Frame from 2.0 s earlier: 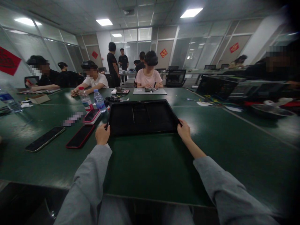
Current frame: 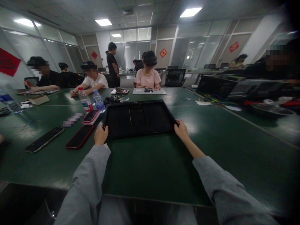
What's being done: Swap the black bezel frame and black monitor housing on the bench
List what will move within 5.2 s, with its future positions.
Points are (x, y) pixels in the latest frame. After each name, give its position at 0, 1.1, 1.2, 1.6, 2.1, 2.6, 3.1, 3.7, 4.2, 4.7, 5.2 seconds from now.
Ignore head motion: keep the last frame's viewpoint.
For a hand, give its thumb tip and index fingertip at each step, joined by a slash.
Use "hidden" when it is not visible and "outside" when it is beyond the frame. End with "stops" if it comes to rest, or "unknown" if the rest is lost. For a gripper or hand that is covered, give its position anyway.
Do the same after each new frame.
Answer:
left hand: (107, 126)/(104, 125) (107, 126)/(104, 125) (107, 126)/(104, 125) (112, 125)/(109, 120) (139, 129)/(140, 124) stops
right hand: (175, 124)/(175, 119) (177, 125)/(176, 121) (177, 125)/(176, 121) (174, 125)/(177, 120) (141, 126)/(139, 126) stops

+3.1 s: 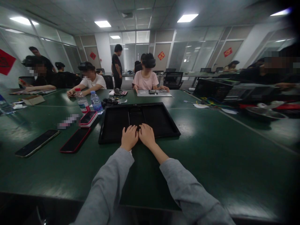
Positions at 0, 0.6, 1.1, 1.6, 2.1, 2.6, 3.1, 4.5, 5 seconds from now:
left hand: (137, 132)/(139, 127) (137, 132)/(139, 127) (137, 131)/(139, 127) (137, 131)/(138, 127) (137, 132)/(138, 127) (120, 127)/(122, 122) (103, 128)/(101, 127) stops
right hand: (141, 129)/(139, 126) (141, 129)/(139, 127) (141, 130)/(139, 126) (141, 130)/(139, 126) (141, 130)/(139, 126) (156, 128)/(153, 122) (173, 127)/(175, 122) stops

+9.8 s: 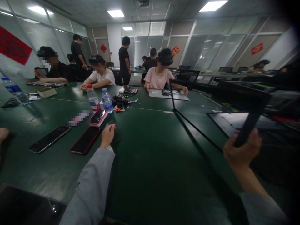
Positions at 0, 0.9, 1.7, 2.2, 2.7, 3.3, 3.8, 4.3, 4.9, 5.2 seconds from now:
black bezel frame: (213, 110) (152, 125) (150, 128) (150, 129) (149, 129) (150, 128) (153, 113) (155, 114) (150, 126) (150, 128)
left hand: (114, 125)/(115, 124) (117, 126)/(117, 126) (115, 130)/(114, 128) (115, 130)/(113, 128) (115, 131)/(114, 127) (116, 130)/(114, 127) (112, 124)/(108, 118) (114, 124)/(111, 119) (116, 129)/(115, 126) (116, 130)/(115, 128)
right hand: (232, 137)/(256, 128) (190, 135)/(191, 129) (185, 132)/(184, 129) (184, 133)/(184, 129) (187, 137)/(185, 131) (189, 136)/(188, 134) (198, 132)/(198, 127) (200, 132)/(199, 128) (191, 134)/(191, 133) (189, 136)/(189, 135)

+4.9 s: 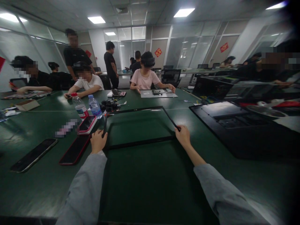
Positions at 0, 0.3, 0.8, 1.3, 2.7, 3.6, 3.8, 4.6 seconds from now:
black bezel frame: (139, 126) (139, 128) (139, 129) (139, 128) (140, 117) (139, 125) stops
left hand: (106, 133)/(105, 131) (107, 134)/(105, 133) (106, 136)/(104, 133) (107, 135)/(104, 133) (103, 131)/(98, 126) (104, 135)/(103, 133) (105, 136)/(105, 134) (114, 136)/(112, 132)

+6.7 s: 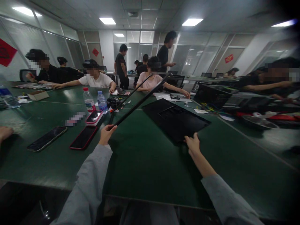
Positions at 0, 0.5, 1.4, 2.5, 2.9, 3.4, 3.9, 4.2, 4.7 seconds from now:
black bezel frame: (138, 98) (140, 101) (144, 115) (144, 120) stops
black monitor housing: (174, 119) (144, 121) stops
left hand: (117, 126)/(114, 126) (117, 127)/(114, 126) (128, 136)/(124, 133) (112, 128)/(110, 126) (113, 128)/(110, 126) (112, 129)/(109, 125) (113, 127)/(110, 126) (113, 127)/(110, 127) (118, 128)/(114, 123)
right hand: (185, 136)/(194, 131) (176, 125)/(176, 122) (179, 124)/(178, 120) (176, 127)/(176, 125) stops

